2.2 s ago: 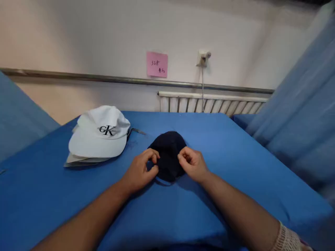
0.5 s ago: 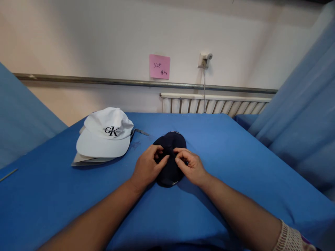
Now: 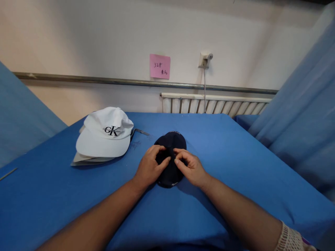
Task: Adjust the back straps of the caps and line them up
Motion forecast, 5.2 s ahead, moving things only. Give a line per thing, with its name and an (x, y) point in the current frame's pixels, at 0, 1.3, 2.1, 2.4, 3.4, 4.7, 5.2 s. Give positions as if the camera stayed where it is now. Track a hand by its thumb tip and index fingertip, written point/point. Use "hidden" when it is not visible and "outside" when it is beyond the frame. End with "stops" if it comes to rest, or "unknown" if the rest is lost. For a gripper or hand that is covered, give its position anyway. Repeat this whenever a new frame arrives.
navy baseball cap: (170, 159) (171, 157) (170, 159) (167, 160) (165, 157) (166, 164) (165, 163)
left hand: (168, 157)/(168, 151) (161, 156)/(163, 152) (156, 153)/(157, 150) (146, 148)/(146, 142) (143, 158)/(143, 156) (149, 156)/(148, 156) (147, 151)/(144, 155)
right hand: (176, 161)/(175, 164) (184, 150)/(181, 151) (187, 148)/(187, 151) (192, 144)/(191, 144) (187, 137)/(189, 137) (176, 173)/(178, 168) (179, 171)/(179, 168)

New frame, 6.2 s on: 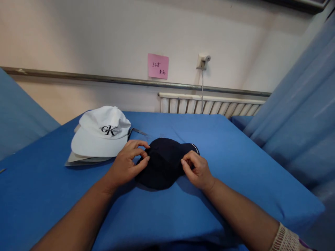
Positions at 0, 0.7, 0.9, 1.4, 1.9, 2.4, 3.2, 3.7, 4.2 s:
navy baseball cap: (164, 162) (163, 156) (162, 155) (162, 155) (163, 155) (161, 156) (165, 155) stops
left hand: (148, 157)/(146, 162) (144, 148)/(143, 151) (143, 146)/(143, 148) (139, 147)/(137, 149) (143, 149)/(141, 151) (138, 143)/(137, 146) (154, 154)/(152, 156) (147, 147)/(146, 152) (144, 146)/(142, 150)
right hand: (185, 162)/(184, 166) (189, 155)/(186, 155) (189, 154)/(187, 154) (193, 148)/(194, 148) (194, 147)/(197, 147) (192, 148)/(196, 155) (192, 151)/(195, 154) (192, 154)/(194, 155) (191, 156)/(194, 157)

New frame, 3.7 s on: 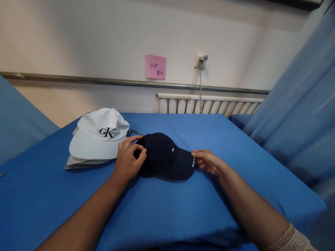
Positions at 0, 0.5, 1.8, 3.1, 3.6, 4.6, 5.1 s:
navy baseball cap: (164, 157) (163, 155) (160, 161) (156, 152) (207, 113) (215, 117) (215, 117)
left hand: (145, 149)/(144, 154) (142, 148)/(141, 152) (138, 143)/(137, 147) (136, 146)/(135, 148) (172, 154)/(174, 149) (175, 150)/(178, 148) (146, 136)/(142, 122)
right hand: (191, 154)/(193, 155) (190, 156)/(194, 158) (174, 151)/(171, 146) (180, 159)/(185, 161) (217, 125)/(222, 128) (225, 122)/(224, 123) (168, 162)/(167, 155)

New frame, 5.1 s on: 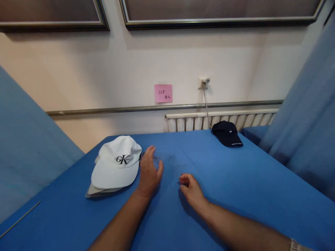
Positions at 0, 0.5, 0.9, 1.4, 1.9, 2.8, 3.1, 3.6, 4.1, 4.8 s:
white baseball cap with black lettering: (117, 162) (122, 158) (159, 151) (178, 160) (189, 158) (181, 161) (181, 160) (182, 161) (177, 163) (175, 162)
left hand: (160, 161)/(156, 148) (124, 162)/(109, 156) (149, 165)/(142, 154) (167, 181)/(173, 177) (168, 168)/(167, 160) (162, 169)/(162, 160) (165, 172)/(168, 168) (184, 195)/(189, 195) (186, 193)/(188, 196) (181, 185)/(184, 177)
right hand: (182, 186)/(181, 179) (183, 189)/(180, 186) (184, 186)/(180, 183) (190, 178)/(184, 168) (207, 158)/(210, 163) (200, 159)/(202, 154) (193, 173)/(195, 174) (195, 178)/(195, 180) (190, 179)/(194, 181) (190, 183)/(187, 179)

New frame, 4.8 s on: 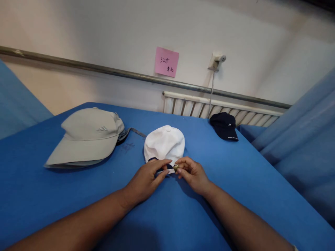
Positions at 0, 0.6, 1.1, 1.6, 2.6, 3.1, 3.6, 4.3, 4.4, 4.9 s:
left hand: (167, 171)/(172, 162) (167, 168)/(170, 162) (163, 165)/(165, 160) (165, 167)/(168, 164) (171, 170)/(171, 166) (172, 171)/(173, 170) (171, 170)/(171, 168) stops
right hand: (178, 170)/(176, 165) (178, 176)/(171, 169) (176, 174)/(173, 170) (177, 173)/(172, 167) (177, 173)/(176, 167) (177, 173)/(175, 171) (178, 172)/(174, 172) unknown

